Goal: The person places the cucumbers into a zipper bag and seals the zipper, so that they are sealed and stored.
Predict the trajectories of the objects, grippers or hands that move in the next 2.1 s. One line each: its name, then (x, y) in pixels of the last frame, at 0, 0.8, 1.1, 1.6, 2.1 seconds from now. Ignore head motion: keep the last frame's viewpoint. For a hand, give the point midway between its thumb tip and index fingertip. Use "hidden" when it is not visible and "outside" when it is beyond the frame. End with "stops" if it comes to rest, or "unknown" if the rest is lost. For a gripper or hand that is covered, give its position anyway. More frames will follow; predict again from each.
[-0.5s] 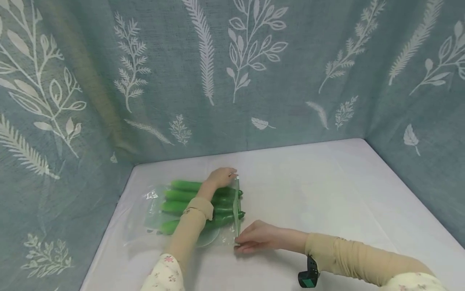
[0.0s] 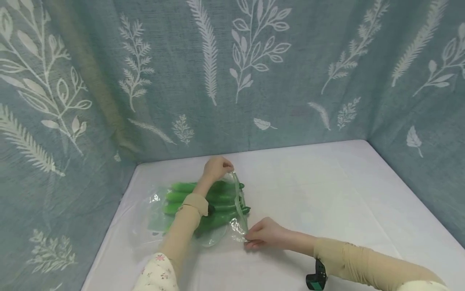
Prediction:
clear zipper bag of cucumbers: (202, 209) (223, 193) (228, 196) (232, 198) (231, 199)
left hand: (224, 167) (195, 128) (207, 131) (221, 132) (214, 130)
right hand: (237, 235) (276, 166) (272, 150) (223, 137) (228, 143)

